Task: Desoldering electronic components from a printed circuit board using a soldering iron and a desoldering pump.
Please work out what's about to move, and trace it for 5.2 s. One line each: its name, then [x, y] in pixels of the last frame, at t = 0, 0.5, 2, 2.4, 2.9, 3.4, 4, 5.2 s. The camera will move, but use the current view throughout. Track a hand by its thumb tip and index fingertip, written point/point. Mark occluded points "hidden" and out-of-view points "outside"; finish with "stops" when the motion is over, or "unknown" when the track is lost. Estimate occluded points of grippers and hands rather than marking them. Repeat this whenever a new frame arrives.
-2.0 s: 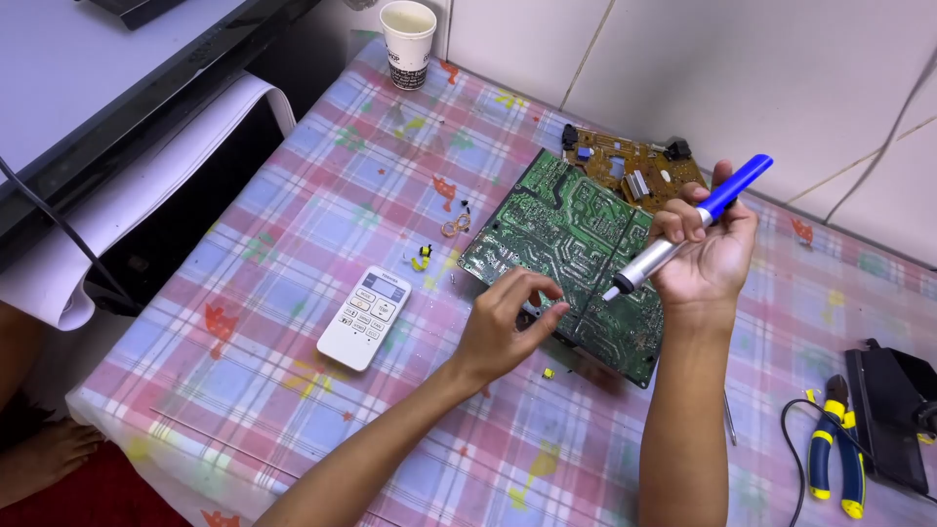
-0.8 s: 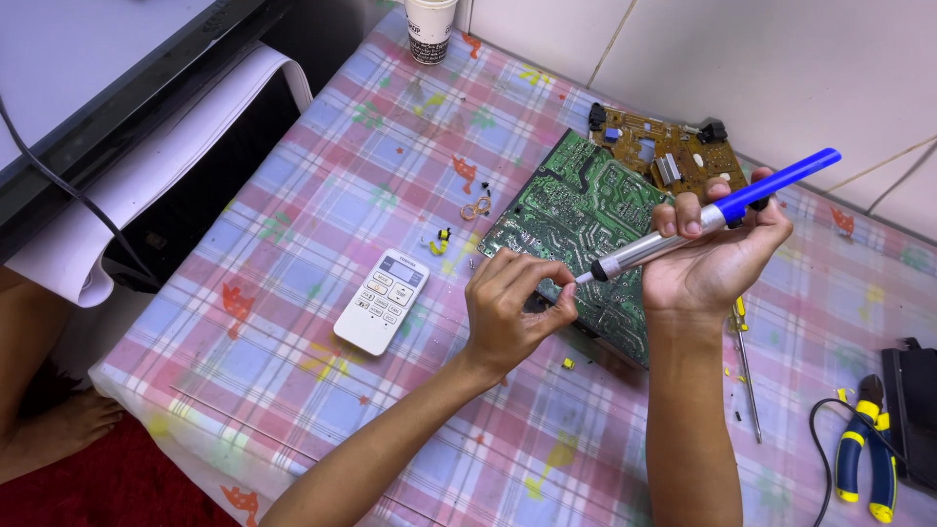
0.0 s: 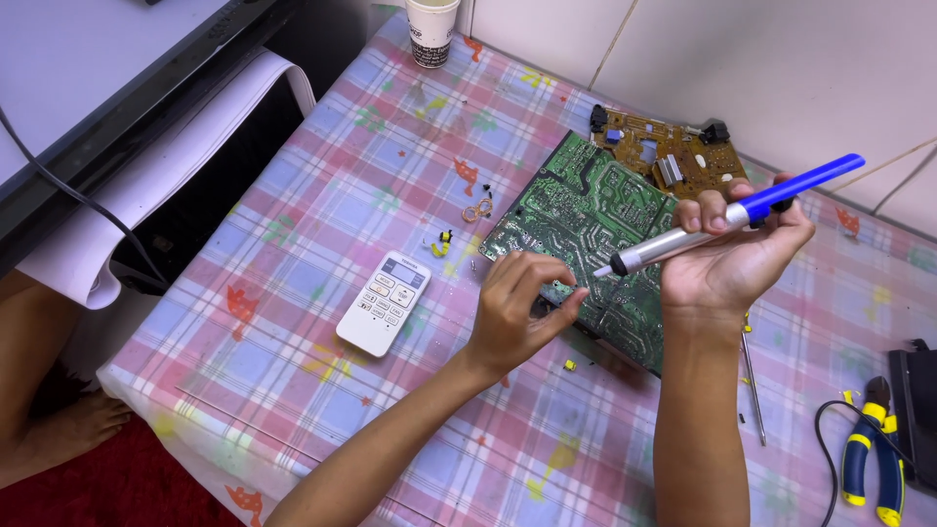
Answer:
blue and silver desoldering pump: [728, 217] [716, 217] [782, 217] [790, 223] [784, 220] [743, 216] [733, 218] [709, 222]
left hand: [585, 291]/[571, 283] [579, 276]/[581, 273] [559, 266]/[566, 261] [560, 271]/[568, 267] [582, 284]/[581, 275] [596, 293]/[590, 282] [584, 283]/[583, 282] [566, 289]/[567, 290]
right hand: [790, 198]/[775, 185] [778, 197]/[765, 182] [916, 230]/[792, 238] [924, 225]/[805, 253] [833, 196]/[875, 151] [801, 188]/[800, 154] [787, 194]/[780, 166] [765, 202]/[745, 168]

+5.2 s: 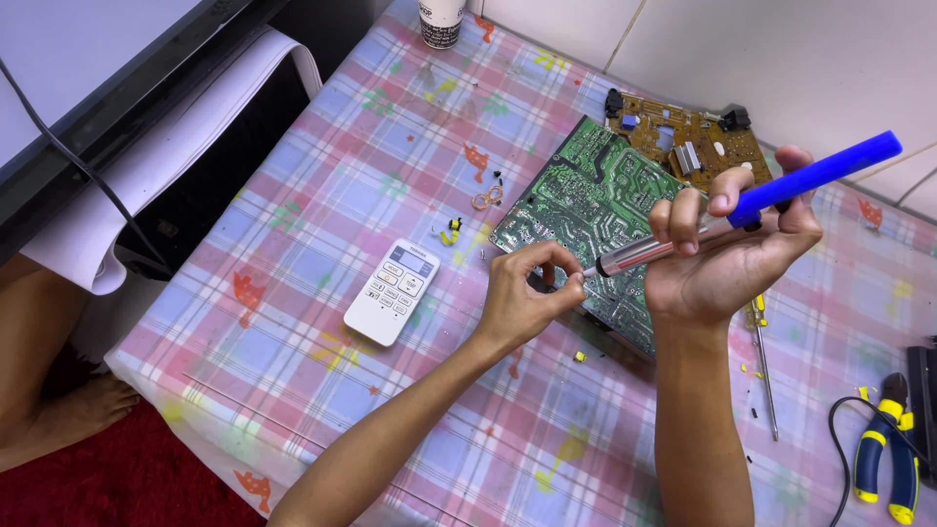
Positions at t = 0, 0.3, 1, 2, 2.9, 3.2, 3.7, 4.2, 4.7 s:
blue and silver desoldering pump: [732, 214] [726, 209] [732, 206] [713, 187] [752, 222] [766, 221] [748, 218] stops
left hand: [576, 282]/[578, 283] [572, 278]/[573, 275] [597, 282]/[561, 277] [581, 264]/[550, 264] [596, 290]/[570, 273] [604, 300]/[577, 282] [601, 297]/[576, 287] [590, 283]/[585, 309] [577, 279]/[585, 312]
right hand: [793, 194]/[774, 157] [805, 188]/[754, 143] [805, 183]/[772, 152] [756, 180]/[742, 121] [853, 196]/[796, 207] [826, 188]/[853, 148] [810, 196]/[825, 152] [806, 197]/[816, 153] [810, 193]/[817, 154]

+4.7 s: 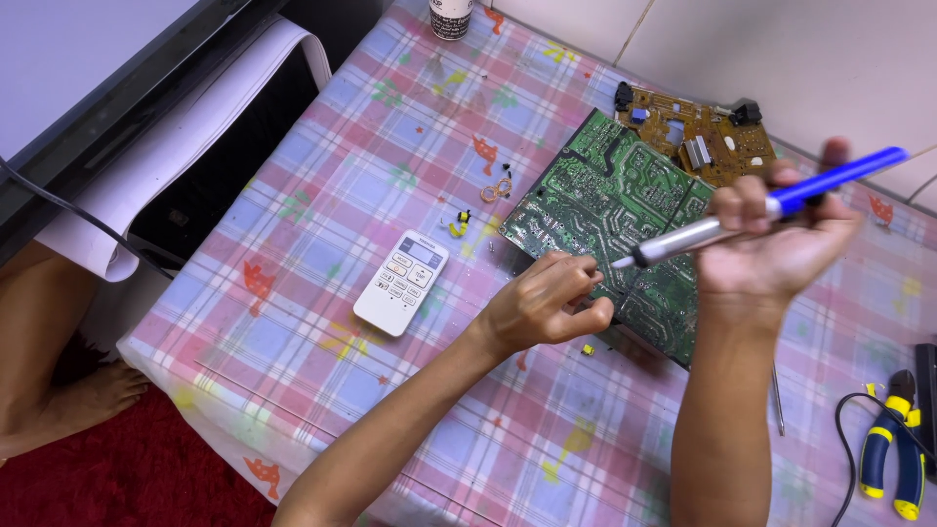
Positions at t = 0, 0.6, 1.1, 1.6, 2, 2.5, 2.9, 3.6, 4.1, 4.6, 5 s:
blue and silver desoldering pump: [758, 211] [774, 212] [762, 213] [731, 215] [803, 181] [791, 190] [798, 208] [757, 201] [760, 174] [827, 186] [734, 223]
left hand: [589, 274]/[596, 307] [608, 270]/[602, 265] [598, 269]/[597, 276] [576, 268]/[572, 276] [564, 237]/[557, 238] [576, 245]/[567, 243] [582, 250]/[574, 249] [613, 279]/[610, 267] [586, 258]/[590, 249] [560, 232]/[558, 227] [564, 238]/[566, 235]
right hand: [826, 189]/[835, 150] [846, 196]/[850, 155] [827, 198]/[827, 156] [791, 199]/[786, 160] [882, 171]/[853, 118] outside/[826, 167] [882, 174]/[866, 157] [814, 173]/[833, 124] [772, 175]/[819, 102] [886, 175]/[846, 145] [739, 219]/[769, 207]

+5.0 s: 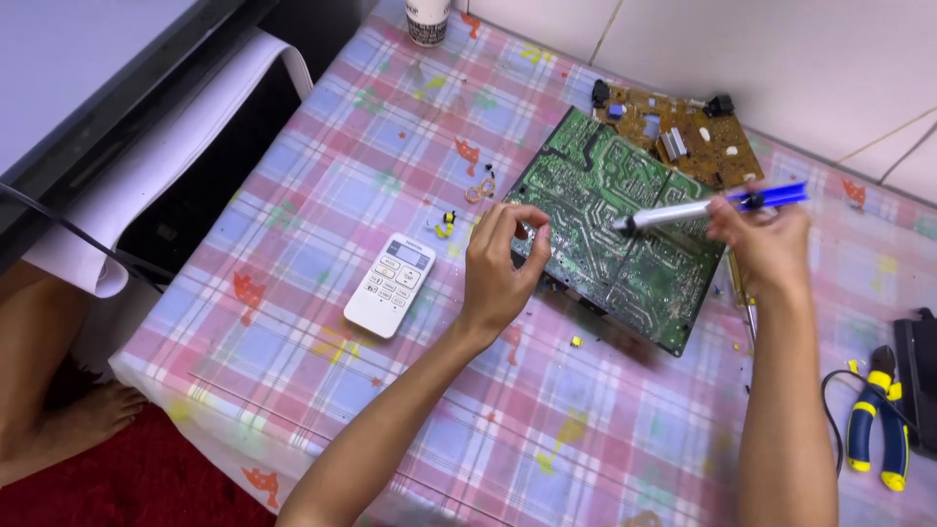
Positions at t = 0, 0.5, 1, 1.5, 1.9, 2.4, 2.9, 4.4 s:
blue and silver desoldering pump: [712, 208] [748, 186] [698, 166] [677, 180] [672, 183] [695, 188] [712, 173] [496, 194]
yellow-handled screwdriver: [748, 309] [748, 309] [748, 309] [748, 309] [748, 309] hidden hidden [814, 314]
left hand: [544, 228]/[547, 225] [547, 230]/[547, 226] [579, 255]/[575, 233] [562, 239]/[561, 228] [553, 240]/[556, 239] [561, 245]/[564, 243] [557, 242]/[559, 239] [497, 182]/[489, 178]
right hand: [716, 204]/[743, 191] [768, 171]/[776, 172] [725, 162]/[722, 127] [706, 177]/[708, 137] [699, 179]/[701, 139] [757, 154]/[720, 115] [757, 154]/[724, 113] [807, 301]/[834, 291]

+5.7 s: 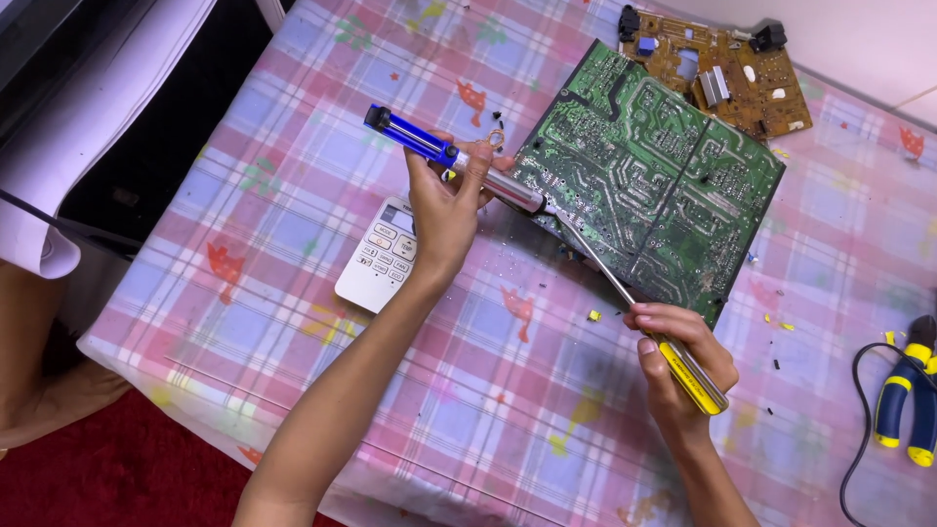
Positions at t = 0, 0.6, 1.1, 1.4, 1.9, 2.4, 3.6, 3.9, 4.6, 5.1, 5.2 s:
blue and silver desoldering pump: [461, 161] [460, 163] [460, 160] [455, 159] [454, 159] [443, 152] [444, 151] [442, 152] [453, 152] [465, 159] [465, 159]
yellow-handled screwdriver: [644, 315] [644, 316] [673, 284] [673, 247] [659, 217] [664, 235] [648, 242] [640, 226] [664, 184] [670, 168] [670, 168]
left hand: [486, 148]/[455, 141] [483, 148]/[452, 145] [482, 146]/[451, 142] [479, 143]/[448, 140] [477, 144]/[447, 138] [453, 132]/[428, 134] [466, 134]/[435, 133] [464, 133]/[435, 136] [455, 127]/[436, 131] [469, 136]/[444, 128] [471, 136]/[446, 127]
right hand: [648, 336]/[645, 325] [647, 333]/[642, 324] [676, 294]/[667, 292] [676, 262]/[669, 264] [665, 234]/[648, 233] [678, 247]/[657, 251] [661, 242]/[659, 258] [651, 229]/[651, 246] [699, 234]/[661, 205] [602, 230]/[610, 217] [591, 226]/[600, 212]

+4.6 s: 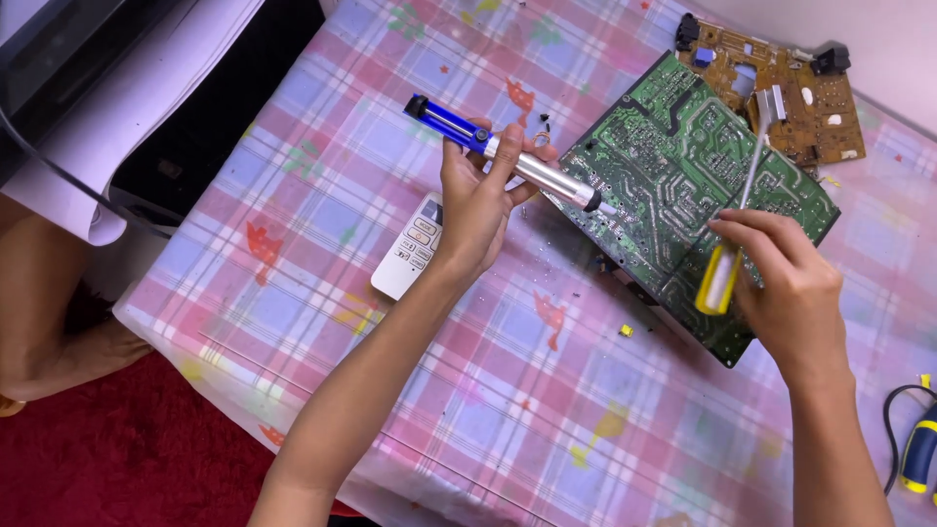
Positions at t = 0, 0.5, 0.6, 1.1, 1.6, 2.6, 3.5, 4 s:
blue and silver desoldering pump: [509, 157] [523, 165] [524, 165] [522, 166] [536, 183] [535, 179] [528, 177] [542, 186]
yellow-handled screwdriver: [739, 212] [763, 203] stops
left hand: [516, 131]/[494, 134] [531, 142]/[503, 131] [534, 143]/[506, 131] [542, 154]/[509, 141] [568, 176]/[529, 154] [556, 165]/[518, 147] [535, 158]/[508, 144] [535, 155]/[517, 147]
right hand: [752, 261]/[716, 228] [655, 249]/[665, 236] [643, 244]/[654, 230] [635, 232]/[641, 225] [649, 236]/[647, 233] [649, 240]/[651, 239] [670, 229]/[673, 228] [643, 244]/[702, 243]

